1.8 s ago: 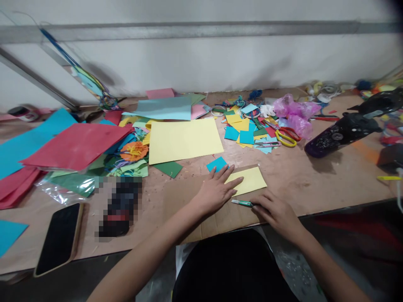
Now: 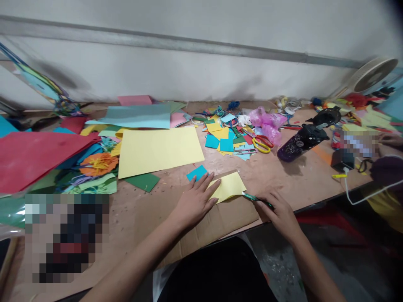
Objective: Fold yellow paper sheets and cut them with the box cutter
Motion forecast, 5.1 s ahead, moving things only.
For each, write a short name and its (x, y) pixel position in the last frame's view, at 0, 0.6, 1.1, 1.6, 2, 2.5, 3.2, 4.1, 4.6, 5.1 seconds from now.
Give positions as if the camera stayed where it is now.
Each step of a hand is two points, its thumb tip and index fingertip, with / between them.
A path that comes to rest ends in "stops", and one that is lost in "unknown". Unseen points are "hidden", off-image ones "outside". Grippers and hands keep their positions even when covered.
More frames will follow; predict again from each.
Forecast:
right hand: (260, 201)/(255, 199) (258, 202)/(254, 200) (259, 203)/(255, 201) (261, 202)/(256, 198) (262, 204)/(256, 199) (266, 206)/(260, 201) (267, 202)/(261, 196) (268, 202)/(263, 197) (267, 201)/(262, 195) (263, 205)/(258, 200)

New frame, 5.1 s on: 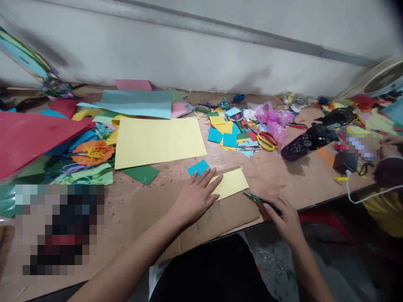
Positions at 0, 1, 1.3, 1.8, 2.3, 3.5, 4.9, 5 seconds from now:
green box cutter: (261, 201) (258, 200) (259, 200) (253, 200) (253, 200) (228, 207) (200, 221) (201, 222)
right hand: (265, 204)/(260, 199) (262, 204)/(257, 196) (264, 204)/(258, 197) (257, 203)/(252, 196) (258, 204)/(253, 197) (237, 209)/(230, 204) (212, 223)/(205, 219) (213, 224)/(205, 219)

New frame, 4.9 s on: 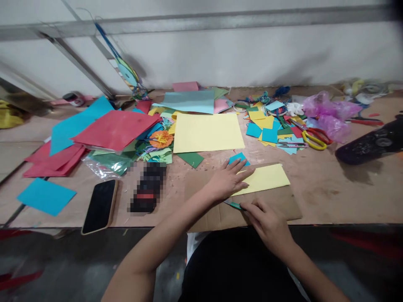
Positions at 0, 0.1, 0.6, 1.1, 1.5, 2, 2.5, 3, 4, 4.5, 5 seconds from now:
green box cutter: (238, 206) (239, 208) (281, 201) (290, 182) (272, 177) (295, 165) (304, 163) (284, 171) (289, 173) (292, 176) (293, 176)
folded yellow paper: (258, 180) (259, 179) (255, 182) (255, 182) (252, 182) (264, 169) (269, 171) (270, 162) (290, 187) (279, 189) (265, 179)
yellow paper strip: hidden hidden (254, 167) (240, 152) (214, 153) stops
left hand: (247, 186)/(252, 170) (248, 187)/(251, 168) (240, 172)/(239, 173) (223, 153)/(223, 163) (209, 151)/(208, 137) (238, 165)/(241, 166) (238, 166)/(239, 155) (247, 177)/(242, 167) (270, 239)/(274, 197) (259, 188)/(269, 184) (260, 190)/(258, 176)
right hand: (250, 210)/(242, 206) (250, 211)/(243, 206) (286, 205)/(278, 198) (287, 182)/(285, 173) (273, 186)/(267, 168) (295, 168)/(295, 155) (295, 164)/(300, 146) (280, 176)/(273, 170) (283, 176)/(281, 162) (285, 175)/(280, 165) (290, 178)/(283, 169)

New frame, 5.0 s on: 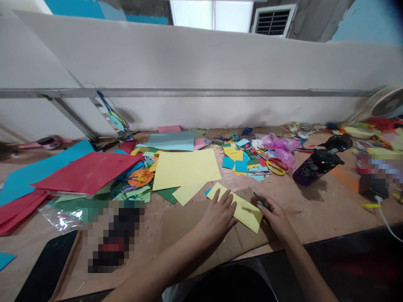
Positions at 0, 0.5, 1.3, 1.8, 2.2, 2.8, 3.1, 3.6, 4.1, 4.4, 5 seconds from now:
green box cutter: (261, 200) (258, 223) (264, 208) (263, 216) (263, 221) (264, 223) (263, 223) (260, 225) (265, 221) (265, 220) (260, 223)
folded yellow paper: (235, 206) (229, 209) (221, 210) stops
brown cardboard sheet: (215, 232) (213, 231) (214, 218) stops
left hand: (237, 219)/(235, 204) (230, 220)/(229, 200) (223, 221)/(220, 196) (223, 220)/(225, 199) (223, 216)/(229, 204) stops
right hand: (257, 203)/(253, 195) (257, 241)/(254, 212) (267, 210)/(261, 205) (264, 217)/(259, 213) (266, 223)/(259, 219) (268, 225)/(261, 221) (268, 224)/(260, 221) (267, 225)/(259, 222) (270, 224)/(265, 219) (271, 224)/(265, 219) (264, 225)/(257, 221)

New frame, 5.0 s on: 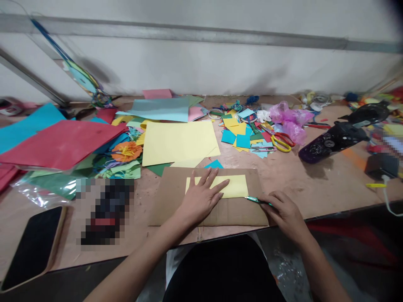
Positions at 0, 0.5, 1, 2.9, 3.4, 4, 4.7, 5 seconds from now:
green box cutter: (260, 201) (254, 201) (253, 201) hidden (255, 200) (267, 198) stops
left hand: (221, 192)/(228, 181) (222, 192)/(228, 180) (222, 193)/(228, 181) (226, 191)/(229, 177) (217, 191)/(218, 175) unknown

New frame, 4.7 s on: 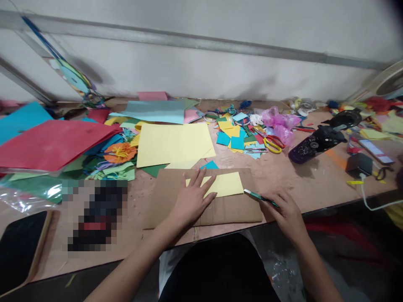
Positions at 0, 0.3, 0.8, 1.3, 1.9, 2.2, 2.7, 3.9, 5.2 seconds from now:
green box cutter: (260, 197) (260, 198) (259, 198) (238, 199) (234, 199) (229, 200) (231, 199) (213, 205) (215, 211)
right hand: (266, 201)/(261, 196) (265, 201)/(260, 197) (263, 202)/(258, 197) (242, 201)/(236, 197) (239, 202)/(234, 198) (235, 202)/(229, 199) (235, 201)/(230, 198) (219, 207)/(212, 203) (223, 212)/(216, 209)

